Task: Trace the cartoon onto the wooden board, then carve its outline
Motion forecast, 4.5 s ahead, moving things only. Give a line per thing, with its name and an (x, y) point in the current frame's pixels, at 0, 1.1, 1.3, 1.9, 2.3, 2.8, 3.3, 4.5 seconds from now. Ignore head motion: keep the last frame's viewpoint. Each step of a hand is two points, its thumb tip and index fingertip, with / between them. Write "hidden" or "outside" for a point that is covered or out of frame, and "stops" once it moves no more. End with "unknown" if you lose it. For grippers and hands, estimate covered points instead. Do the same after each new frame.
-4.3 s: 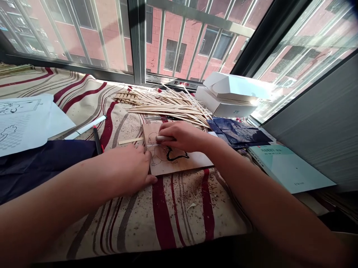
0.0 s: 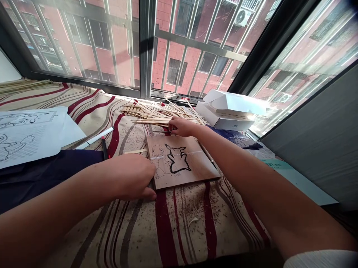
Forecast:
small black-handled needle file: (166, 127) (170, 161) (169, 162) (169, 162) (173, 160) (172, 153) (175, 156) (175, 157)
left hand: (153, 196)/(146, 184) (150, 157)/(158, 139) (149, 157)/(158, 139) (152, 160)/(158, 141) (162, 162)/(156, 144) (161, 164)/(157, 143) (160, 164)/(156, 143) (158, 161)/(156, 142)
right hand: (172, 132)/(170, 132) (178, 192)/(169, 165) (170, 190)/(166, 164) (179, 183)/(169, 160) (189, 175)/(174, 159) (188, 168)/(175, 155) (190, 169)/(175, 156) (189, 171)/(175, 157)

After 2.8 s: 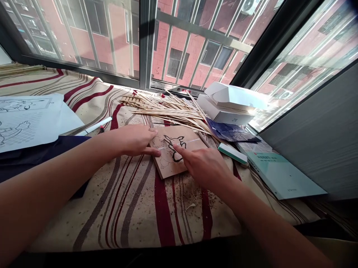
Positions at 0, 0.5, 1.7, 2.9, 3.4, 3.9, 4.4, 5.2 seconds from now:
small black-handled needle file: (172, 144) (175, 147) (174, 148) (166, 129) stops
small black-handled needle file: hidden hidden hidden (166, 122) (178, 116) (188, 156) (181, 158) (180, 156)
right hand: (187, 159)/(174, 146) (189, 160)/(175, 147) (188, 162)/(174, 148) (174, 125)/(170, 125) (178, 115)/(173, 117) (190, 159)/(186, 155) (193, 166)/(188, 169) (193, 165)/(187, 167)

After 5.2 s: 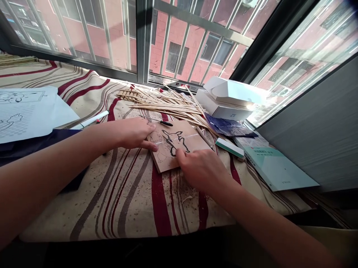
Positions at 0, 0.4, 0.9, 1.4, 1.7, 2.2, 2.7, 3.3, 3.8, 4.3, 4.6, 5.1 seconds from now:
small black-handled needle file: (176, 150) (182, 150) (168, 153) (167, 152) (167, 154) (167, 154) (166, 154) (167, 150) (167, 151) (167, 153) stops
right hand: (189, 157)/(183, 160) (184, 154)/(180, 147) (181, 168)/(168, 154) (178, 170)/(167, 155) (176, 171)/(166, 155) (175, 171)/(165, 155) (175, 171)/(164, 157) (177, 171)/(167, 160) (176, 168)/(165, 155) (173, 172)/(166, 156) (169, 172)/(164, 155) (171, 172)/(164, 156)

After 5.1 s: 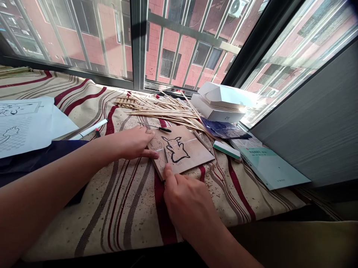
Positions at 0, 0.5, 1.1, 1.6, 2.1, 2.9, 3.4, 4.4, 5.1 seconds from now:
small black-handled needle file: (167, 161) (167, 161) (166, 156) (169, 157) (177, 169) (175, 167) (171, 170) (174, 158) (179, 159)
right hand: (173, 177)/(165, 162) (172, 179)/(164, 161) (170, 180)/(163, 161) (175, 177)/(166, 160) (176, 171)/(177, 175) (181, 176)/(178, 183) (184, 181)/(176, 178) (192, 167)/(184, 172) (182, 164)/(190, 172)

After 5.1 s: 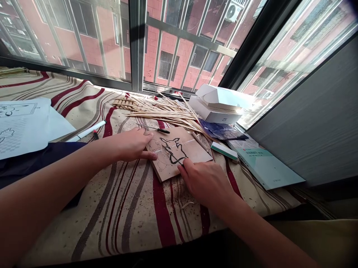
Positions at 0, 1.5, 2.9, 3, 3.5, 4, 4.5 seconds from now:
small black-handled needle file: (178, 161) (180, 159) (171, 152) (175, 152) stops
right hand: (182, 166)/(189, 174) (179, 161)/(187, 167) (185, 159)/(176, 154) stops

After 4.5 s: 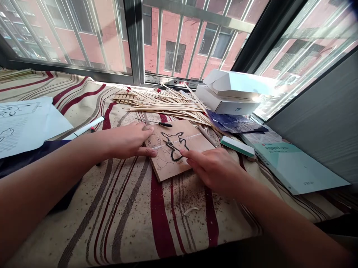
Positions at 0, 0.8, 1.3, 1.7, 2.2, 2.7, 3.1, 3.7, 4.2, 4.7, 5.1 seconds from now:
small black-handled needle file: (178, 150) (177, 146) (175, 144) (175, 144) (175, 144) (174, 145) (174, 144) (173, 146) (176, 149) stops
right hand: (189, 159)/(178, 152) (189, 155)/(178, 149) (188, 152)/(178, 148) (187, 151)/(179, 150) (190, 154)/(179, 149) (188, 155)/(178, 150) (189, 155)/(179, 150) (189, 156)/(179, 150) (192, 161)/(182, 155) (190, 165)/(180, 158) (186, 164)/(177, 157)

